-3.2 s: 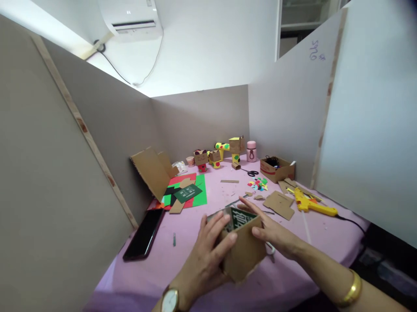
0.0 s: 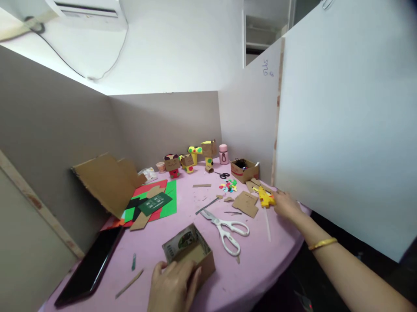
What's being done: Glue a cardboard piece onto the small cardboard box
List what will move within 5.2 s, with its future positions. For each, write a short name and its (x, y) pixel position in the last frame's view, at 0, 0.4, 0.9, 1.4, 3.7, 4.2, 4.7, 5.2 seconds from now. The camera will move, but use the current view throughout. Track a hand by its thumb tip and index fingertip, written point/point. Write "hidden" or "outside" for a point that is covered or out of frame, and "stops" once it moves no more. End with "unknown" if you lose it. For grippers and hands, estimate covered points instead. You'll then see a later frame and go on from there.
yellow hot glue gun: (266, 198) (269, 197) (274, 225) (281, 222) hidden (249, 282) (259, 269) (260, 263)
long yellowish strip: hidden hidden (247, 224) (255, 227) stops
left hand: (198, 270)/(196, 275) (195, 272)/(194, 288) stops
right hand: (270, 200)/(271, 195) (270, 201)/(270, 196) (270, 227)/(264, 231) (271, 226)/(268, 231) unknown

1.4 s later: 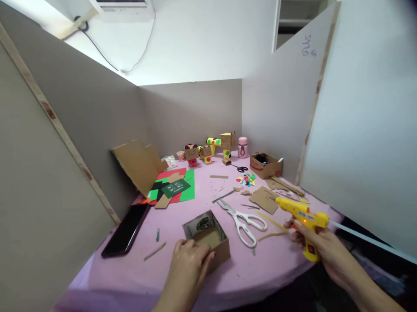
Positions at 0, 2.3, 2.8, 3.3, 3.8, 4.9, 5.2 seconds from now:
yellow hot glue gun: (305, 220) hidden (262, 271) (274, 262) (276, 256) (295, 199) (285, 192)

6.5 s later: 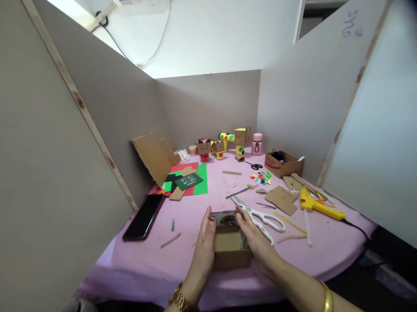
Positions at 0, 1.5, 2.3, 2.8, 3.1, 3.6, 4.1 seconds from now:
small cardboard box: (230, 240) (226, 250) stops
thin brown cardboard strip: (171, 240) (171, 240) (171, 240) (171, 240) (171, 240) (173, 231) (176, 223)
left hand: (210, 218)/(208, 208) (205, 239)/(203, 222) (206, 239)/(205, 224) (206, 238)/(205, 223) (208, 238)/(206, 223) (185, 234)/(173, 218) (175, 224)/(172, 228)
right hand: (238, 212)/(236, 206) (211, 237)/(211, 216) unknown

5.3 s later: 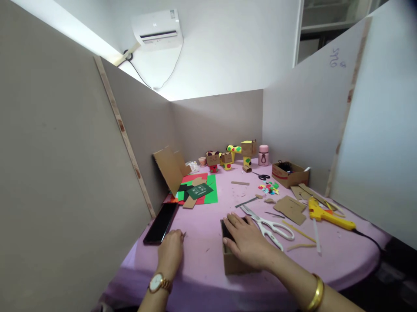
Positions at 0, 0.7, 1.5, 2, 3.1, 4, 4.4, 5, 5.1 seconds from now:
tiny brown cardboard scrap: hidden hidden (286, 255) (286, 255) (275, 230) (276, 233) (275, 234) (279, 234) (279, 232)
left hand: (183, 236)/(182, 240) (208, 225)/(204, 214) unknown
right hand: (224, 240)/(223, 221) (224, 238)/(222, 219) (273, 209)/(264, 211) (277, 215)/(267, 216) (278, 232)/(271, 229) stops

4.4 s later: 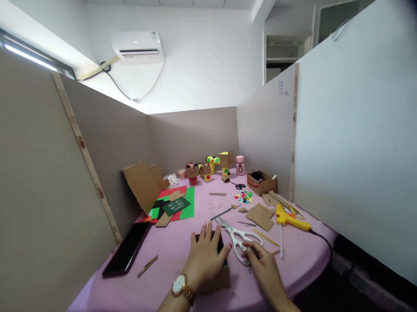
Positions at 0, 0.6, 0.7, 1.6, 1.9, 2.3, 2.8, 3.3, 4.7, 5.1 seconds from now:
right hand: (245, 243)/(242, 244) (246, 244)/(244, 243) (244, 245)/(244, 242) (244, 244)/(242, 244) (244, 243)/(242, 244) (246, 244)/(243, 246) (247, 246)/(244, 246) (248, 246)/(246, 246) (184, 262)/(194, 235) unknown

